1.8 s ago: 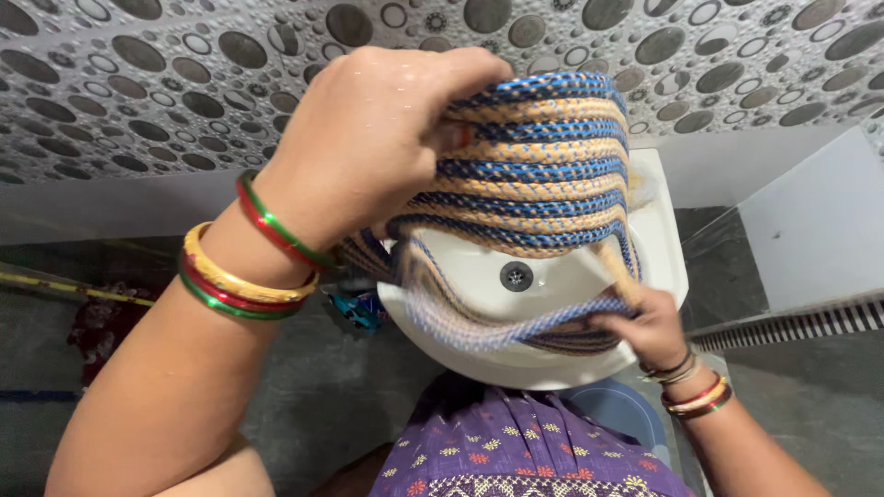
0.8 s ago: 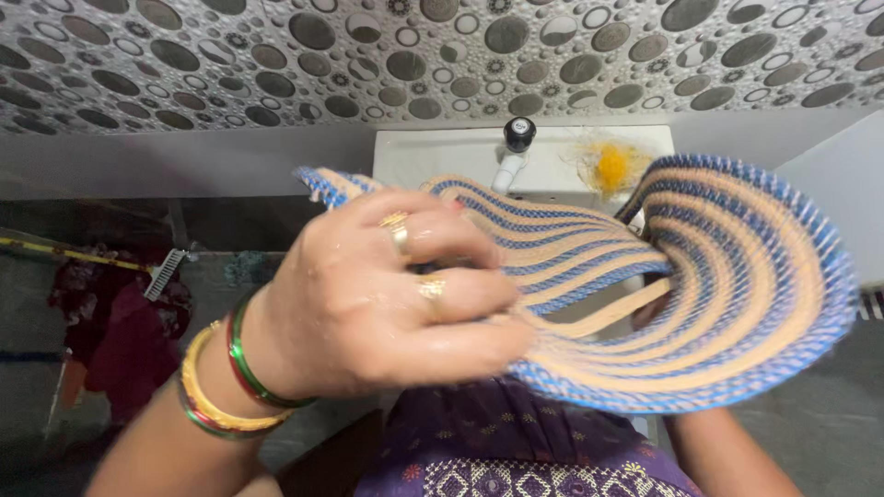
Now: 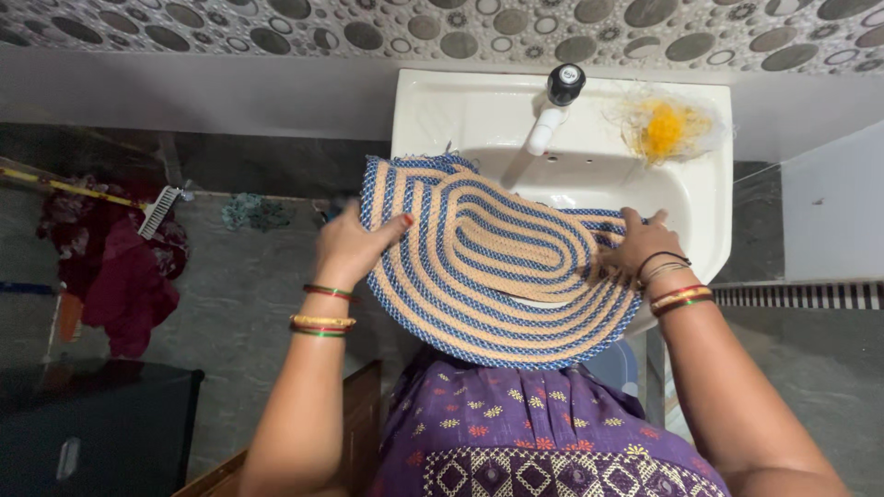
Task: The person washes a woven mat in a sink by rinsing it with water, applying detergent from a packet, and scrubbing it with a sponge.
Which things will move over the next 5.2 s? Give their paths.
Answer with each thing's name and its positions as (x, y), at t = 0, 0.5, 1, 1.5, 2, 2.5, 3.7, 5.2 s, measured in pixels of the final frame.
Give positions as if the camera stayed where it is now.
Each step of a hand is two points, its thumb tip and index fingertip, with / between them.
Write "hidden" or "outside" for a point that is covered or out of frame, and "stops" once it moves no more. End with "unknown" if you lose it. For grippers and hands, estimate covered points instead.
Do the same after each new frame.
blue and beige striped woven mat: (500, 265) (535, 233) (533, 243) (505, 261) (492, 242) (502, 219) (544, 229) (552, 223)
left hand: (405, 222)/(374, 216) (430, 188)/(406, 174) (449, 208)/(405, 152) (395, 239)/(371, 223) (367, 245)/(337, 232) (462, 250)/(425, 190) (575, 295)/(569, 219) (537, 242)/(534, 209)
right hand: (595, 256)/(624, 211) (676, 223)/(691, 219) (541, 271)/(573, 202) (498, 277)/(498, 235) (587, 335)/(585, 320) (575, 202)/(584, 196) (623, 147)/(629, 131) (533, 243)/(540, 202)

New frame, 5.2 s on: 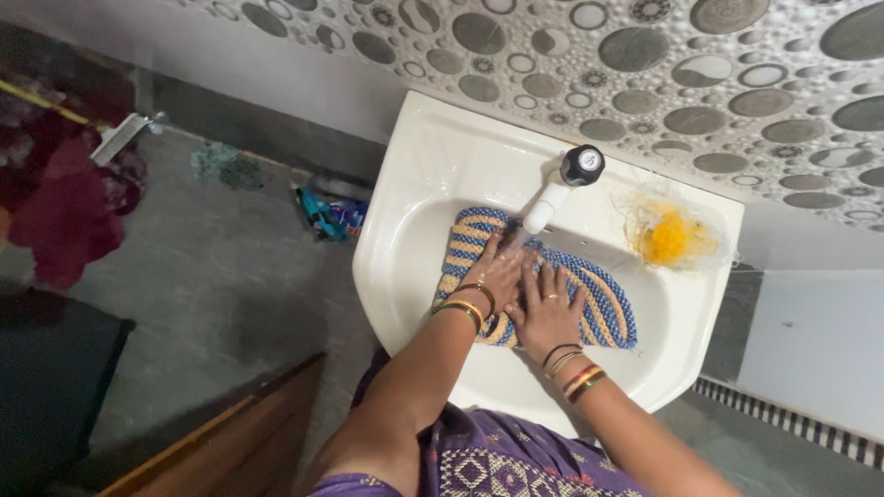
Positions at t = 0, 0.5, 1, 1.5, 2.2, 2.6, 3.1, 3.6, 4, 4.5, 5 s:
blue and beige striped woven mat: (536, 283) (534, 292) (530, 286) (531, 295) (539, 298) (540, 293) (534, 295) (532, 299) (538, 298) (535, 294) (547, 302)
left hand: (515, 296)/(521, 259) (505, 277)/(518, 241) (521, 315)/(522, 305) (508, 321)/(521, 257) (534, 308)/(551, 261) (521, 290)/(542, 268) (466, 231)/(478, 219) (459, 194)/(460, 197) (457, 204)/(453, 207) (448, 277)/(447, 247) (510, 324)/(548, 261)
right hand: (510, 302)/(529, 260) (505, 299)/(525, 259) (514, 291)/(528, 259) (519, 298)/(534, 264) (537, 299)/(560, 263) (542, 286)/(556, 260) (544, 287)/(554, 260) (542, 286)/(556, 262) (546, 286)/(559, 262) (546, 283)/(557, 260) (546, 304)/(587, 271)

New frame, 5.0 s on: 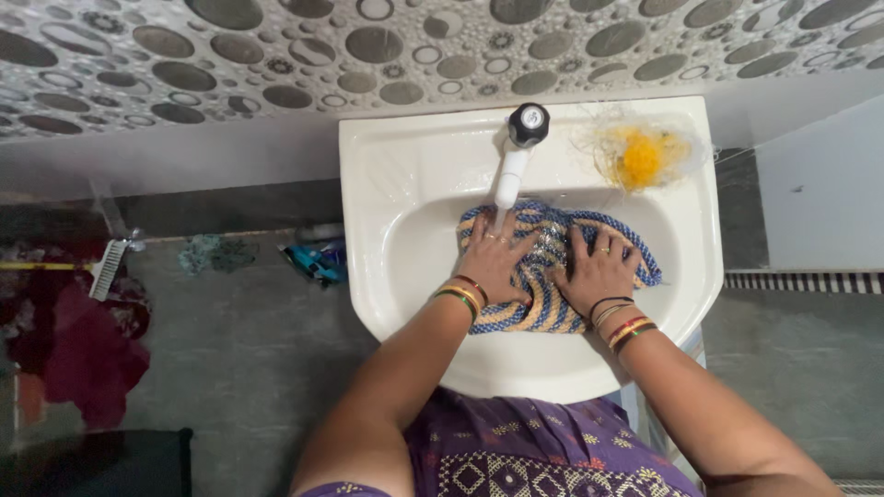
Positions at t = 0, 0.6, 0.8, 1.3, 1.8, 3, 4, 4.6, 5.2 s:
blue and beige striped woven mat: (552, 268) (549, 274) (545, 272) (549, 287) (552, 288) (558, 286) (558, 286) (523, 285) (491, 302)
left hand: (526, 304)/(537, 231) (536, 270)/(543, 226) (525, 268)/(537, 228) (517, 296)/(531, 264) (518, 291)/(533, 266) (521, 302)/(534, 284) (521, 296)/(539, 264) (507, 281)/(480, 226) (495, 286)/(477, 240)
right hand: (553, 270)/(578, 224) (546, 261)/(573, 221) (543, 257)/(572, 215) (556, 264)/(577, 233) (553, 213)/(552, 214) (599, 216)/(590, 211) (717, 236)/(720, 210) (553, 284)/(591, 223) (506, 249)/(513, 227)

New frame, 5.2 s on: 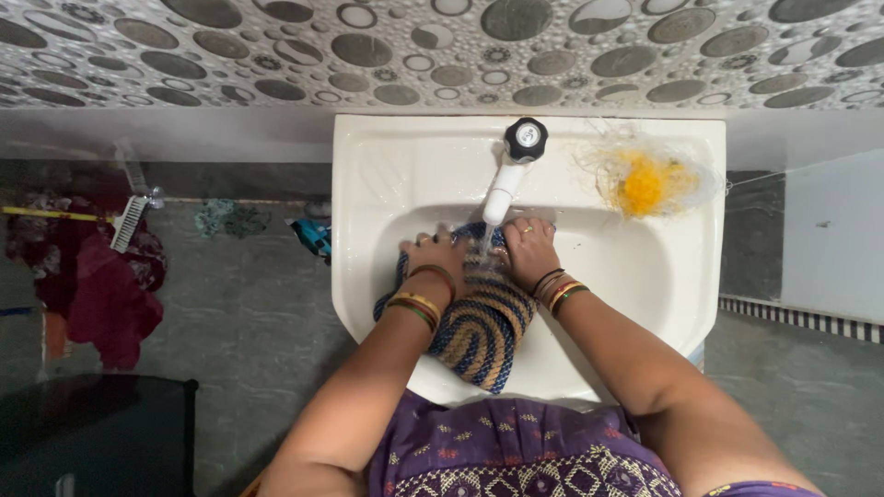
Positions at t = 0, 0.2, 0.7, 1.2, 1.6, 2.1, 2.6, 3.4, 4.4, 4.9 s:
blue and beige striped woven mat: (472, 306) (477, 312) (483, 314) (490, 315) (474, 323) (531, 317) (531, 315) (529, 313) (537, 287) (507, 290)
left hand: (476, 294)/(464, 243) (469, 303)/(448, 260) (472, 308)/(437, 259) (490, 279)/(466, 257) (448, 283)/(422, 272) (491, 303)/(460, 282) (481, 277)/(449, 229) (492, 261)/(465, 247) (493, 262)/(479, 219) (462, 277)/(456, 214)
right hand: (496, 252)/(506, 230) (489, 258)/(494, 233) (530, 240)/(530, 234) (514, 313)/(542, 268) (495, 297)/(487, 247) (492, 235)/(481, 227) (482, 234)/(470, 222) (571, 276)/(587, 252) (586, 280)/(611, 264) (547, 282)/(538, 273)

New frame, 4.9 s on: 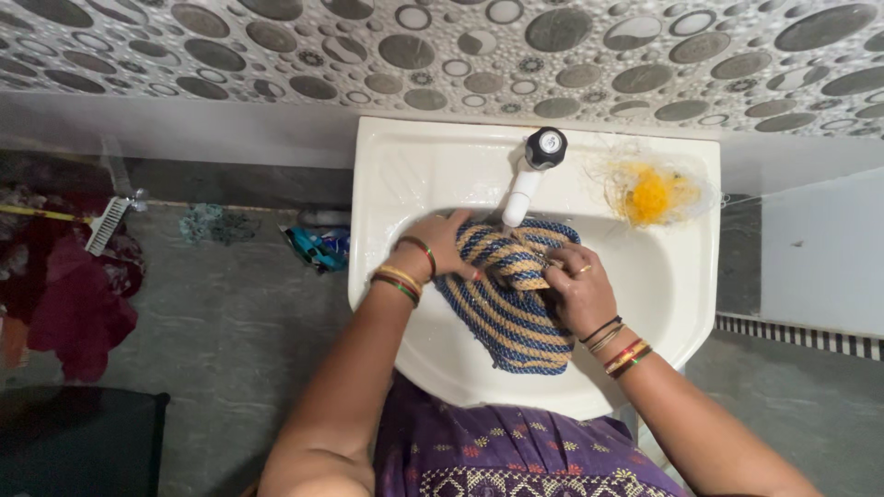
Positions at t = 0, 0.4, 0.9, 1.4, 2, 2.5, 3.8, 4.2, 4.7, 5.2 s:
blue and beige striped woven mat: (518, 290) (524, 294) (532, 290) (527, 292) (513, 286) (570, 294) (507, 289) stops
left hand: (474, 277)/(468, 217) (460, 275)/(474, 248) (512, 283)/(524, 232) (504, 268)/(517, 255) (540, 296)/(512, 270) (456, 256)/(414, 213) (422, 266)/(398, 247) (428, 258)/(404, 225) (423, 293)/(415, 235) (462, 307)/(466, 293)
right hand: (556, 282)/(549, 273) (549, 314)/(550, 288) (543, 310)/(564, 257) (533, 308)/(538, 267) (533, 348)/(554, 266) (686, 332)/(691, 290) (628, 266)/(606, 252) (473, 311)/(482, 263) (478, 302)/(480, 264) (505, 311)/(492, 272)

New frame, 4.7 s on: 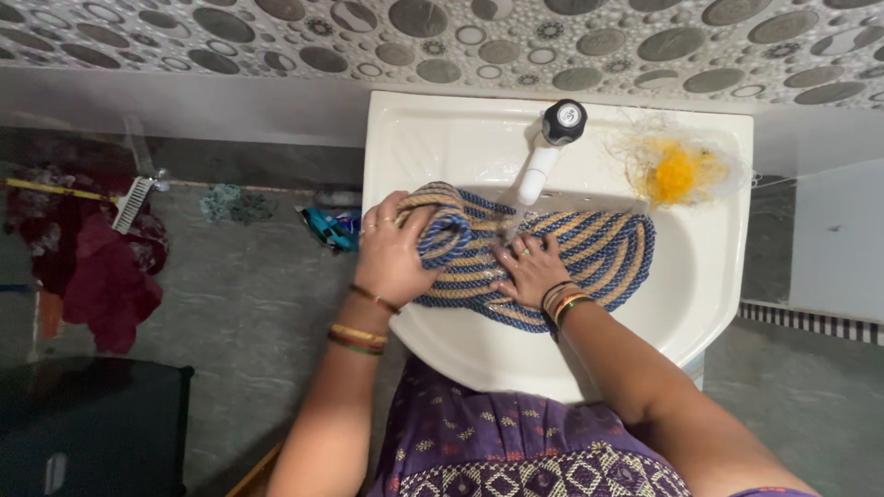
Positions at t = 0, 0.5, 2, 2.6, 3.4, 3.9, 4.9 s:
blue and beige striped woven mat: (528, 260) (528, 265) (540, 258) (541, 268) (496, 272) (493, 266) (539, 274)
left hand: (438, 270)/(431, 209) (477, 285)/(482, 271) (526, 256)/(521, 225) (499, 255)/(433, 208) (468, 266)/(417, 217) (471, 263)/(430, 213) (547, 294)/(529, 201)
right hand: (494, 281)/(498, 244) (522, 291)/(509, 252) (535, 259)/(551, 218) (542, 265)/(529, 226) (518, 235)/(514, 226) (517, 222)/(511, 223) (552, 246)/(568, 223)

